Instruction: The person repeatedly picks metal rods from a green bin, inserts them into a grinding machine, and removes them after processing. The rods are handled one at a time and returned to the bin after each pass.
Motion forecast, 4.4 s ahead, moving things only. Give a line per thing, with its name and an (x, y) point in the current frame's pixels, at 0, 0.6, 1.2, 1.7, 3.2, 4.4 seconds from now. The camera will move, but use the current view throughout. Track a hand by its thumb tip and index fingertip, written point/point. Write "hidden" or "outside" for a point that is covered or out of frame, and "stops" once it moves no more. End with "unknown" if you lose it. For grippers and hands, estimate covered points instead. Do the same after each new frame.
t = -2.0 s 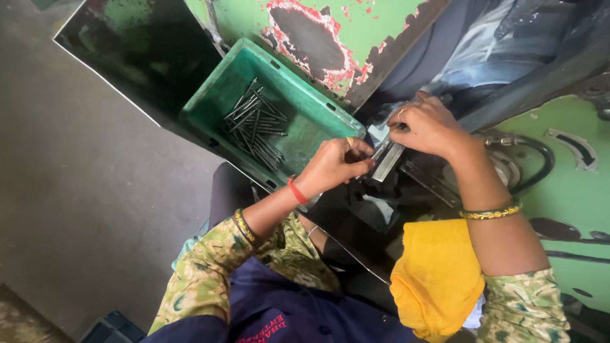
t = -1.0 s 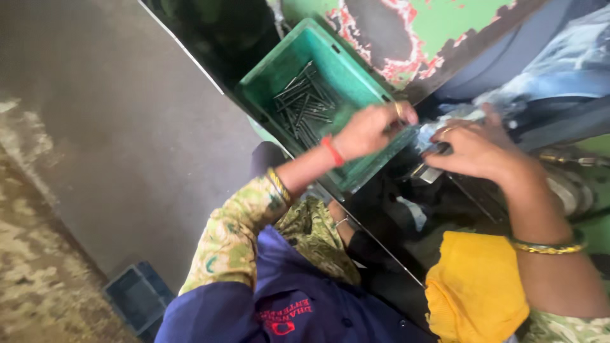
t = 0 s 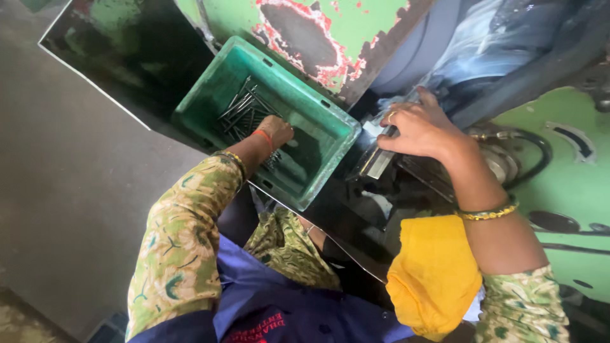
left hand: (284, 135)/(282, 136) (284, 136)/(284, 129) (376, 158)/(375, 153) (366, 162)/(360, 151) (279, 122)/(279, 116) (368, 175)/(367, 158)
right hand: (381, 144)/(386, 126) (382, 139)/(385, 124) (390, 129)/(389, 122) (383, 141)/(383, 122) (385, 130)/(388, 118) (399, 119)/(391, 116)

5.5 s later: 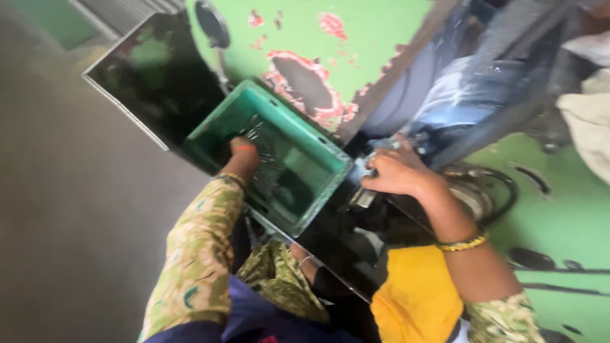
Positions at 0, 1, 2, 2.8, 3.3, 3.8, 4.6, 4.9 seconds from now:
thin metal rod: hidden hidden hidden hidden hidden (309, 168) (366, 182) (368, 181)
left hand: (254, 151)/(253, 153) (348, 201)/(351, 189) (347, 190)/(346, 169) (279, 145)/(278, 148) (285, 163)/(284, 164) (305, 165)/(308, 152) (351, 206)/(349, 191) (350, 202)/(351, 179)
right hand: (366, 185)/(372, 169) (374, 172)/(372, 163) (355, 200)/(364, 186) (368, 181)/(369, 162) (367, 179)/(371, 163) (369, 172)/(372, 162) (380, 157)/(377, 155) (374, 165)/(371, 155)

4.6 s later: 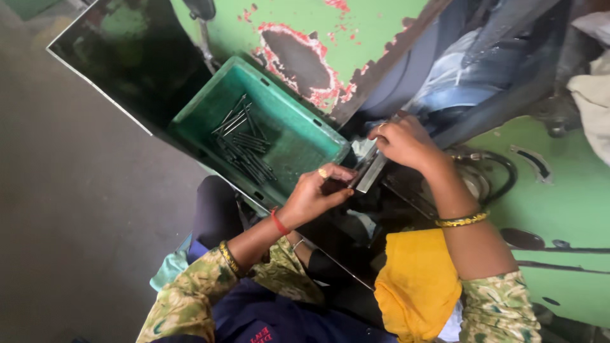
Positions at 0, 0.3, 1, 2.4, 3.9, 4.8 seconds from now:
left hand: (349, 193)/(348, 178) (349, 189)/(349, 165) (271, 107)/(274, 107) (307, 139)/(301, 135) (351, 161)/(357, 147) (279, 121)/(280, 121)
right hand: (377, 140)/(374, 138) (371, 149)/(368, 138) (368, 163)/(368, 145) (367, 154)/(369, 143) (367, 172)/(370, 154) (373, 163)/(373, 142)

